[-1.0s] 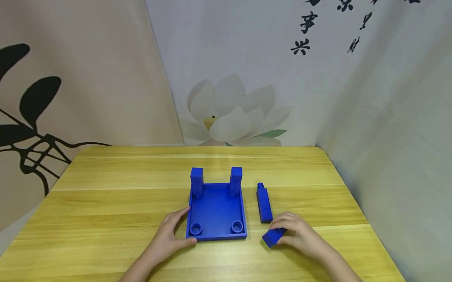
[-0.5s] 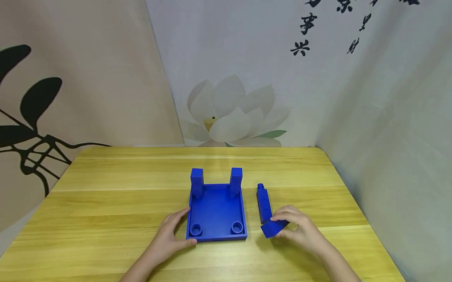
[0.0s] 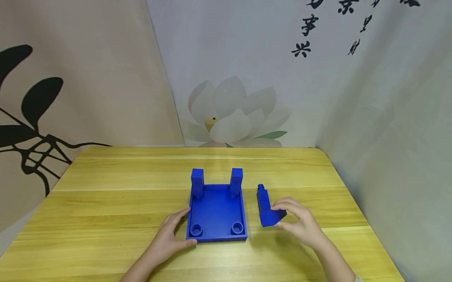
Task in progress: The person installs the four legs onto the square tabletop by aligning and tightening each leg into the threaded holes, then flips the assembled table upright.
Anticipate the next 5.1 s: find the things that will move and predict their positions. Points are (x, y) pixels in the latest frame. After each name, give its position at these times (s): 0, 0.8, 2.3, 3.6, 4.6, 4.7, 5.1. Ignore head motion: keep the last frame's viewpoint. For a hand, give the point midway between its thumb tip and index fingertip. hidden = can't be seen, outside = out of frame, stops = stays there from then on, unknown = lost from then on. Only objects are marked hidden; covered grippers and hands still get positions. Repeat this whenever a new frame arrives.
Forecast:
blue square table leg: (273, 216) (260, 200) (220, 201) (199, 217) stops
right hand: (268, 217) (257, 198) (220, 198) (197, 213) (192, 215) stops

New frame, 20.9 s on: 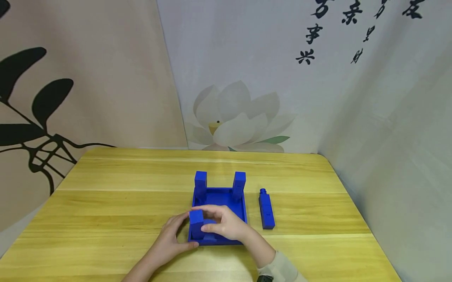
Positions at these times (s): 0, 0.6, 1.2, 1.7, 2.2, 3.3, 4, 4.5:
right hand: (192, 218) (192, 218) (191, 220) (191, 219) (190, 218) (197, 215) (236, 198) (251, 201)

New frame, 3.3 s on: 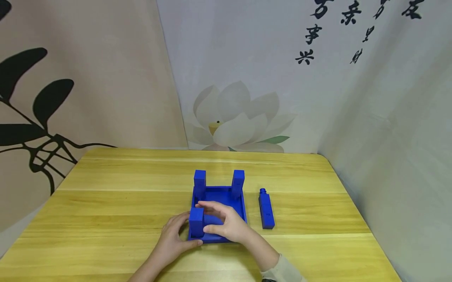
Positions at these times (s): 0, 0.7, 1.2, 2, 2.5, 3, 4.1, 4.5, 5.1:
right hand: (197, 215) (236, 198) (252, 201) (260, 206) (259, 208) (262, 209) (268, 206) (270, 203) (269, 200)

